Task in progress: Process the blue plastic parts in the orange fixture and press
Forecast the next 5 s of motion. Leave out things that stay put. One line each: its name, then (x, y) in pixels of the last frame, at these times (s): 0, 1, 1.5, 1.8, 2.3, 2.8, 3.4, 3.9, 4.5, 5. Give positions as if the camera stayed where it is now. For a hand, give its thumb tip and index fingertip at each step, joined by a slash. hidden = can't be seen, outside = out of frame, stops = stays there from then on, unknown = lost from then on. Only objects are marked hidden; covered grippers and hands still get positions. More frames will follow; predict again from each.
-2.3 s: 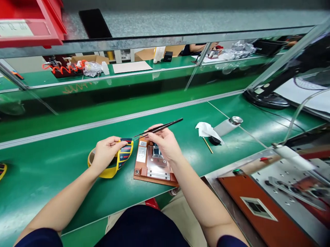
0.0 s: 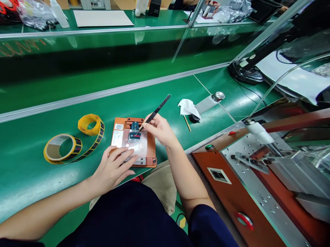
black tweezers: (155, 113) (179, 118) (172, 135) stops
clear hinged fixture cover: (135, 145) (134, 143) (134, 181) (135, 182) (134, 180) (130, 182) stops
blue plastic housing: (135, 131) (135, 131) (135, 131) (135, 132) (135, 132) (134, 126) (135, 132) (128, 134) (124, 125) (130, 129)
small black label sticker: (135, 136) (135, 137) (135, 137) (135, 136) (132, 136) (134, 135) (136, 147) hidden hidden hidden
left hand: (131, 169)/(139, 157) (136, 156)/(136, 134) (130, 194)/(139, 184) (131, 190)/(140, 183) (130, 189)/(139, 183) (122, 140)/(122, 124) (132, 129)/(134, 117) (125, 115)/(123, 126) (115, 113)/(116, 119) (121, 121)/(122, 120)
right hand: (142, 123)/(145, 122) (172, 122)/(171, 123) (162, 135)/(162, 126) (142, 142)/(134, 138) (141, 133)/(133, 132) (130, 142)/(137, 129) (139, 133)/(143, 138) (134, 130)/(125, 140) (117, 142)/(124, 121) (125, 150)/(132, 125)

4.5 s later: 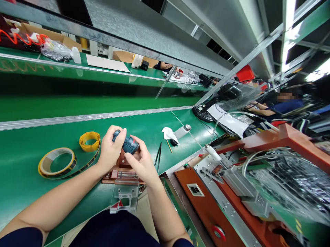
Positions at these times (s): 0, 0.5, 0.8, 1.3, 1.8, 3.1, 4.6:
blue plastic housing: (126, 142) (132, 146) (132, 145) (133, 144) (129, 143) (214, 187) outside
left hand: (127, 131)/(124, 136) (131, 137)/(129, 137) (140, 147)/(129, 136) (140, 148)/(129, 135) (137, 143)/(125, 136) (224, 194)/(210, 182) (268, 213)/(274, 194)
right hand: (125, 153)/(130, 138) (133, 158)/(136, 141) (135, 158)/(137, 142) (136, 157)/(138, 141) (134, 155)/(134, 139) (217, 212)/(229, 198) outside

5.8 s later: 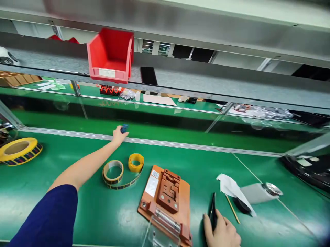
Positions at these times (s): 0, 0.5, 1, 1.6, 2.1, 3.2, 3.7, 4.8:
black tweezers: (213, 211) (202, 191) (201, 185) (205, 190) (203, 190) (200, 189) (199, 187) hidden
yellow label strip roll: (123, 172) (123, 172) (120, 167) (122, 165) (113, 156) (112, 162) (109, 158) (107, 166)
blue plastic housing: (124, 128) (95, 123) (87, 122) stops
left hand: (130, 130)/(128, 127) (103, 121)/(97, 122) (115, 177)/(118, 166) (133, 163)/(136, 157) (124, 147)/(126, 141) (124, 154)/(123, 146) (143, 154)/(143, 146) (172, 171)/(170, 173)
right hand: (209, 212)/(214, 209) (202, 200)/(202, 193) (199, 192)/(199, 185) (198, 194)/(197, 186) stops

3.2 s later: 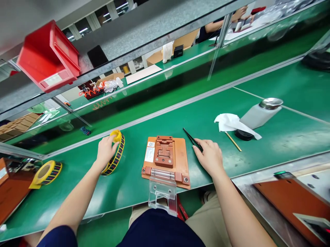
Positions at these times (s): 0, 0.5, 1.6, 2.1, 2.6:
yellow label strip roll: (114, 152) (108, 151) (107, 157) stops
left hand: (118, 142)/(116, 136) (135, 134)/(134, 128) (160, 137)/(161, 139) unknown

